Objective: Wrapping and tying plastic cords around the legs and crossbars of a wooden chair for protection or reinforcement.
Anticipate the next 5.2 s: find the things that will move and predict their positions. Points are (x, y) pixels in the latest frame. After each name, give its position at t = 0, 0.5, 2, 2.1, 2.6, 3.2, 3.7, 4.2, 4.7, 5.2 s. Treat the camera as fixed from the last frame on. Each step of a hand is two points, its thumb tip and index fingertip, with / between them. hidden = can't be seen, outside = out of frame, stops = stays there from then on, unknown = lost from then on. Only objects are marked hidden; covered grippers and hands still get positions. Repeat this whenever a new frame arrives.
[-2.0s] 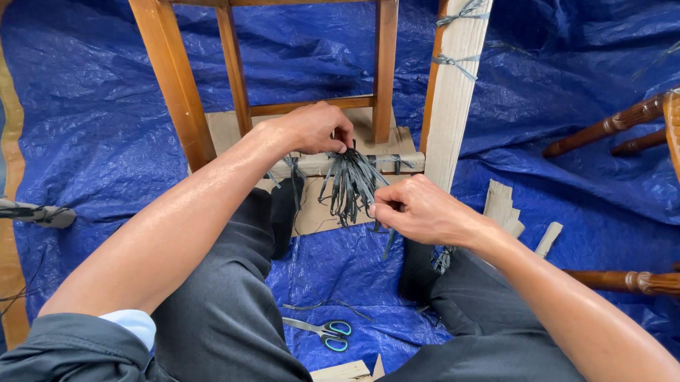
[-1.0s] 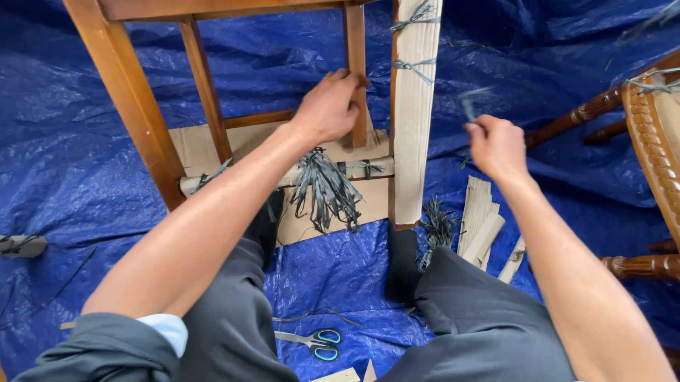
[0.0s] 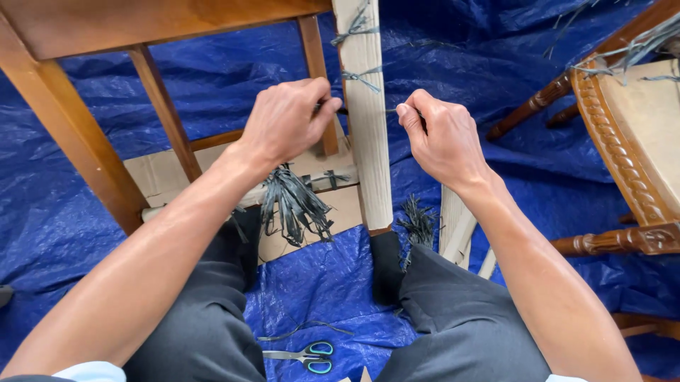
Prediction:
grey plastic cord: (390, 110) (364, 117) hidden hidden (360, 119) (366, 124) (371, 121) (368, 110) stops
left hand: (337, 102)/(320, 104) (370, 123)/(372, 106) (380, 137)/(385, 120) (383, 132)/(385, 116) (351, 82)/(353, 81) (354, 109)/(346, 119) (369, 105)/(368, 124) (336, 95)/(334, 102) (331, 89)/(331, 96) (350, 107)/(348, 94)
right hand: (400, 105)/(408, 117) (363, 113)/(375, 120) (375, 127)/(368, 116) (375, 126)/(372, 119) (361, 125)/(361, 128) (372, 123)/(365, 115) (375, 120)/(374, 118) (385, 116)/(391, 117) (386, 122)/(393, 121) (376, 114)/(382, 112)

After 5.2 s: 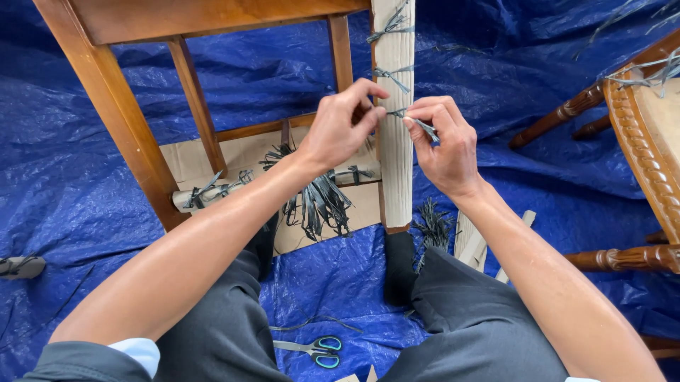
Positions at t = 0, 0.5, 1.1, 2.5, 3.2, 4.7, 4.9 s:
grey plastic cord: (397, 112) (396, 112) (389, 116) (384, 121) (388, 117) (396, 115) (396, 114)
left hand: (381, 109)/(381, 97) (391, 114)/(388, 109) (377, 124)/(373, 110) (374, 119)/(385, 109) (386, 120)/(382, 113) (388, 114)/(384, 109) (383, 113)/(378, 108)
right hand: (408, 117)/(414, 116) (399, 117)/(399, 107) (398, 119)/(405, 120) (393, 118)/(390, 120) (396, 118)/(396, 113) (405, 114)/(410, 110) (411, 112)/(418, 110)

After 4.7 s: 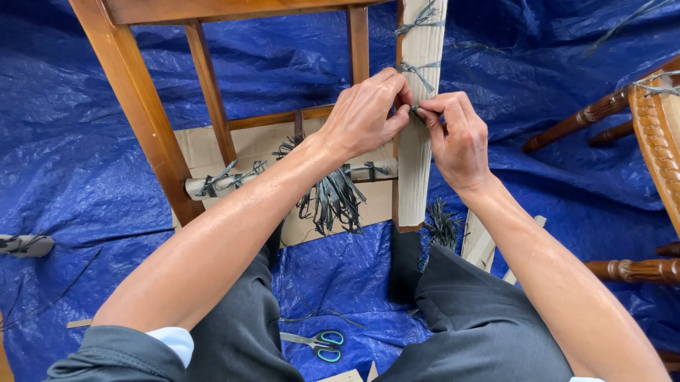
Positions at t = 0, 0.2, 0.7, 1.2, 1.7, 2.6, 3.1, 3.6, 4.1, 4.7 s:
grey plastic cord: hidden hidden hidden hidden hidden hidden (350, 172) (353, 162) (365, 182) (474, 111)
left hand: (405, 108)/(400, 102) (399, 107)/(395, 101) (394, 104)/(390, 100) (337, 107)/(338, 100) (319, 159)/(326, 149) (316, 159)/(321, 153) stops
right hand: (422, 108)/(428, 105) (429, 107)/(436, 105) (430, 110)/(438, 110) (447, 108)/(454, 95) (344, 194)/(370, 185) (354, 179)/(367, 189) (344, 191)/(370, 185) (338, 193)/(352, 185) (361, 175)/(369, 180) (477, 106)/(468, 128)

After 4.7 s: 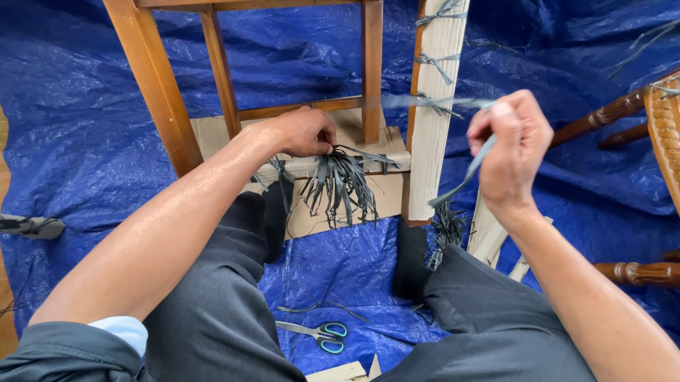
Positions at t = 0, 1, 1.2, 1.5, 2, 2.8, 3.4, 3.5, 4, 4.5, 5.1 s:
grey plastic cord: (491, 111) (444, 138) (442, 134) (446, 121) (447, 130) (435, 142) (446, 139) (444, 141) (420, 149) (424, 150) (424, 140)
left hand: (327, 151)/(329, 146) (399, 123)/(409, 92) (400, 133)/(405, 114) (397, 120)/(402, 119) (384, 122)/(379, 121) (416, 161)/(407, 159) (439, 149)/(433, 145) (438, 140)/(433, 136) (413, 136)/(418, 137) (421, 134)/(411, 155) (419, 129)/(412, 148)
right hand: (494, 107)/(484, 128) (451, 134)/(441, 124) (436, 130)/(426, 119) (448, 122)/(442, 124) (467, 137)/(468, 144) (439, 143)/(443, 135) (432, 142)/(429, 137) (432, 143)/(429, 135) (427, 143)/(423, 144) (431, 150)/(432, 142) (432, 148)/(440, 143)

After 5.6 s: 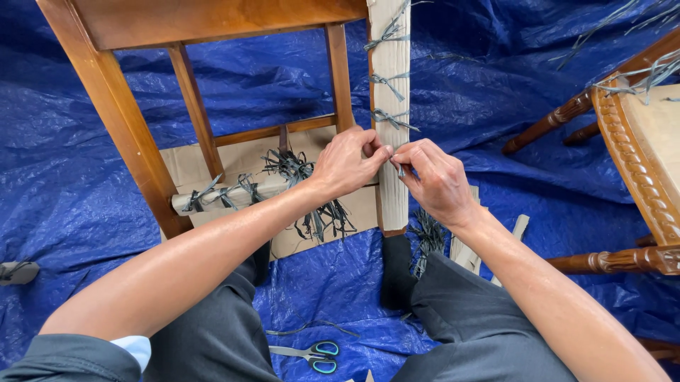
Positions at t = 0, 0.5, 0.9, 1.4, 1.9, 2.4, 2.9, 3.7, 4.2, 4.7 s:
grey plastic cord: (394, 161) (396, 162) (388, 154) (392, 155) (393, 159) (391, 160) (393, 147) (392, 146) (392, 144) (386, 146)
left hand: (390, 149)/(375, 155) (392, 148)/(379, 163) (387, 150)/(386, 159) (372, 142)/(371, 149) (375, 145)/(373, 163) (366, 140)/(365, 160) (354, 122)/(362, 140) (373, 132)/(361, 139) (391, 152)/(385, 150) (376, 139)/(369, 134)
right hand: (399, 166)/(402, 159) (399, 166)/(401, 160) (393, 171)/(396, 165) (413, 162)/(421, 162) (412, 157)/(418, 160) (417, 149)/(419, 154) (416, 151)/(422, 155) (421, 159)/(427, 164) (401, 146)/(404, 144) (395, 148)/(397, 146)

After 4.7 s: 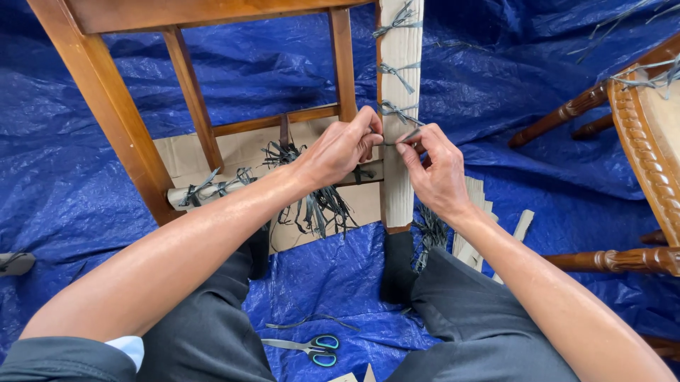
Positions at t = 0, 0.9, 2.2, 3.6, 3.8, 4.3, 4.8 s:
grey plastic cord: (391, 143) (398, 133) (392, 140) (396, 146) (394, 143) (396, 143) (412, 143)
left hand: (380, 136)/(373, 130) (405, 138)/(406, 116) (387, 142)/(383, 134) (389, 149)/(381, 146) (387, 150)/(379, 142) (371, 146)/(365, 140) (284, 120)/(282, 111)
right hand: (400, 146)/(402, 143) (396, 143)/(392, 131) (399, 144)/(400, 135) (398, 137)/(393, 154) (394, 132)/(399, 139) (416, 130)/(425, 138) (435, 151)/(439, 150)

